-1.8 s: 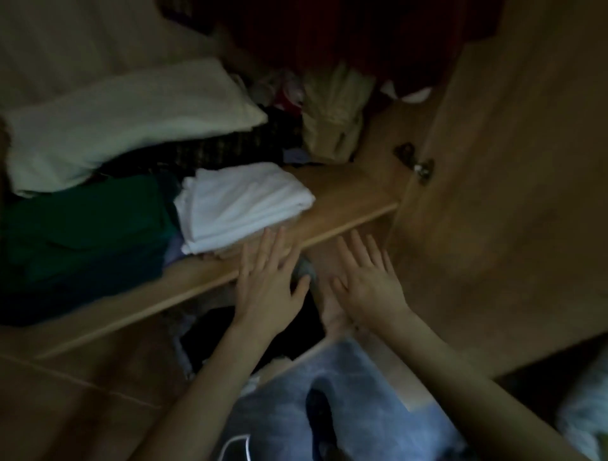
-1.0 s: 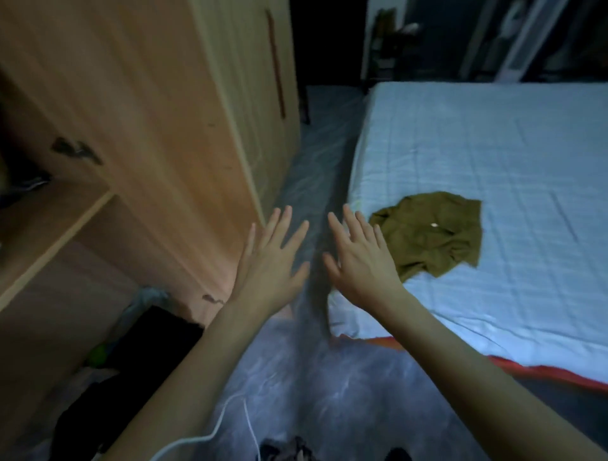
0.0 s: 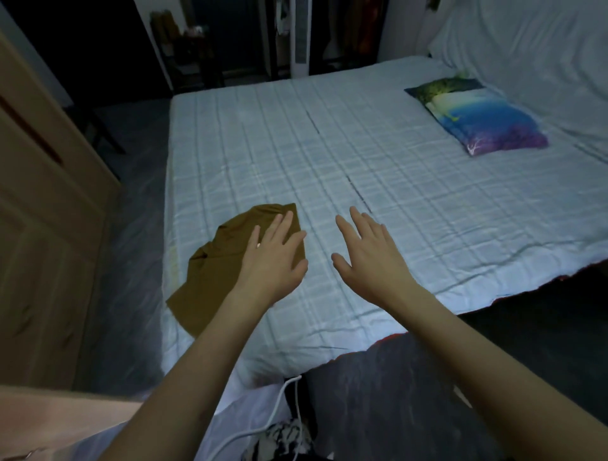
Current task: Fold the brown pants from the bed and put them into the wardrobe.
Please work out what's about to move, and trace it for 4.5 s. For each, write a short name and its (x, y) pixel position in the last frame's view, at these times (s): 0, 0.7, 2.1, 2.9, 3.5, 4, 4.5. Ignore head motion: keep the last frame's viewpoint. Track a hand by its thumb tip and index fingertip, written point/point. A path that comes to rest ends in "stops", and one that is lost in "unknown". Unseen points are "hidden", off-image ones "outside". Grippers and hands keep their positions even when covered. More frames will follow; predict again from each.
brown pants: (231, 261) (231, 261) (245, 265) (344, 204) (386, 140) (392, 114) (418, 153)
left hand: (306, 256)/(304, 227) (263, 208)/(263, 191) (292, 250)/(297, 249) (363, 131)/(359, 127) (365, 29)/(379, 31) outside (404, 138)/(397, 108)
right hand: (334, 252)/(342, 214) (287, 198)/(288, 173) (301, 238)/(300, 237) (414, 160)/(408, 149) (469, 71)/(466, 77) outside (443, 40)/(434, 48)

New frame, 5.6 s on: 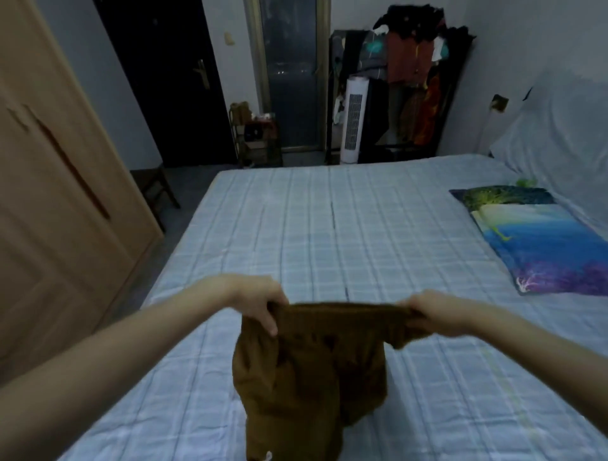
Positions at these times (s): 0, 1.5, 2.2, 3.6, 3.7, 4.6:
brown pants: (309, 375) (313, 196) (305, 381) (320, 350) (326, 345) (310, 325)
left hand: (275, 335)/(278, 322) (262, 229)/(277, 223) outside (290, 301)/(280, 284) (311, 298)/(305, 280) (259, 299)/(248, 289)
right hand: (410, 329)/(399, 333) (394, 232)/(381, 214) outside/(394, 449) (372, 423)/(364, 415) (386, 422)/(376, 408) (315, 321)/(311, 316)

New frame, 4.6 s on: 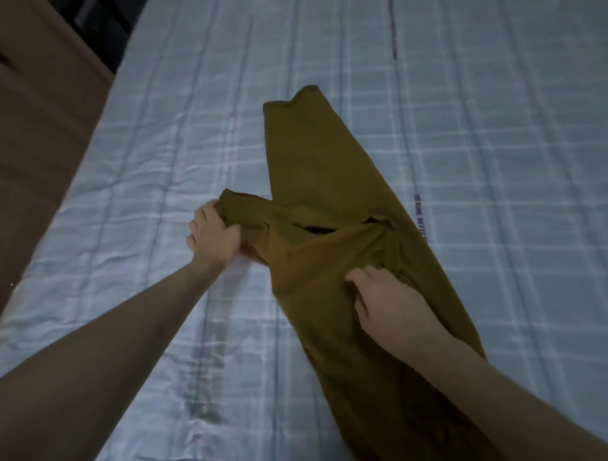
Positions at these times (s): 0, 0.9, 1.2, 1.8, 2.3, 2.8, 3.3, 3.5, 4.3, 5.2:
brown pants: (342, 285) (327, 214) (335, 218) (328, 220) (344, 219) (403, 325) (424, 411) (417, 420) (413, 413) (434, 377)
left hand: (236, 226)/(216, 202) (281, 82)/(292, 78) (306, 103)/(306, 93) (299, 109)/(269, 112) (296, 80)/(297, 66) (386, 208)/(410, 197) outside outside (368, 374)/(370, 340) (311, 295)/(312, 292)
right hand: (353, 287)/(343, 273) (350, 139)/(356, 149) (358, 147)/(365, 156) (337, 149)/(325, 125) (319, 68)/(316, 84) (403, 186)/(410, 175) outside outside outside/(485, 429) (571, 413)/(575, 397)

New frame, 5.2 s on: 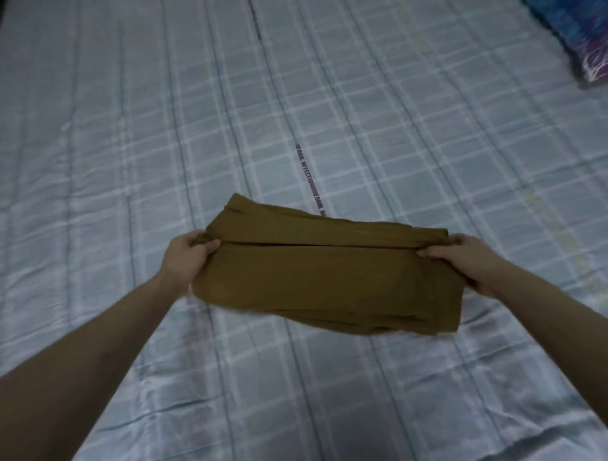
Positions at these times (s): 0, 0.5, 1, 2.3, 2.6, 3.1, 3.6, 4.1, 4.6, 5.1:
brown pants: (328, 271) (316, 278) (315, 284) (240, 287) (250, 288) (252, 297) (220, 323) hidden hidden hidden
left hand: (220, 241)/(220, 238) (222, 261)/(218, 264) (208, 289)/(205, 264) (225, 285)/(225, 254) (225, 279)/(237, 257) (214, 269)/(225, 229) (170, 312)/(174, 298) unknown
right hand: (417, 259)/(425, 252) (389, 247)/(437, 254) (397, 264)/(433, 242) (277, 296)/(277, 258) (298, 297)/(308, 273) (272, 258)/(274, 235) (247, 282)/(250, 268) unknown

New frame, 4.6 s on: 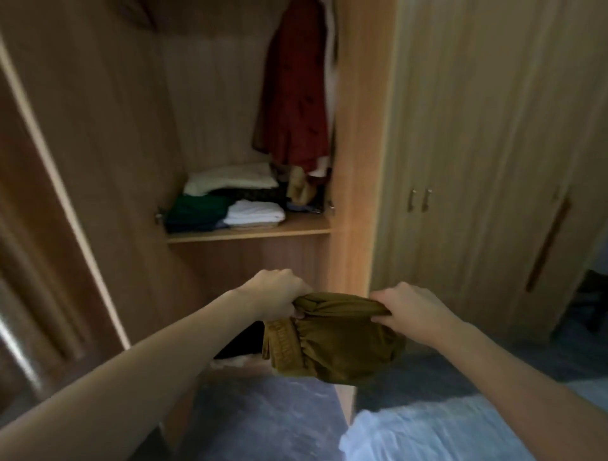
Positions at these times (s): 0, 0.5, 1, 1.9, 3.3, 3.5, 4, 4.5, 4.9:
brown pants: (331, 337) (227, 271) (261, 229) (253, 161) (258, 204) stops
left hand: (305, 314)/(308, 306) (204, 252)/(210, 247) (243, 223)/(247, 216) (232, 162)/(239, 160) (255, 198)/(254, 192) (255, 205)/(253, 198) (254, 200)/(252, 192) (266, 217)/(263, 207) (269, 233)/(264, 221)
right hand: (370, 316)/(367, 310) (255, 248)/(253, 248) (277, 216)/(278, 212) (270, 160)/(265, 158) (260, 199)/(265, 195) (262, 204)/(267, 200) (262, 201)/(268, 197) (273, 213)/(278, 209) (280, 228)/(285, 222)

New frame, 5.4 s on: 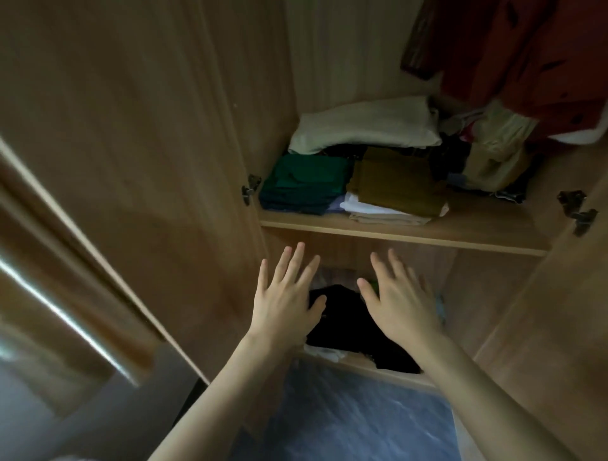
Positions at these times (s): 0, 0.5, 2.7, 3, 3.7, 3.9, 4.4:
wooden wardrobe door: (133, 162) (133, 162) hidden (304, 126) (299, 110) (304, 120) (309, 129)
wooden wardrobe door: (561, 347) (561, 347) hidden (600, 154) (607, 107) (569, 115) (524, 131)
left hand: (324, 294)/(316, 253) (133, 275)/(107, 230) unknown
right hand: (362, 277)/(375, 252) (222, 306)/(246, 276) unknown

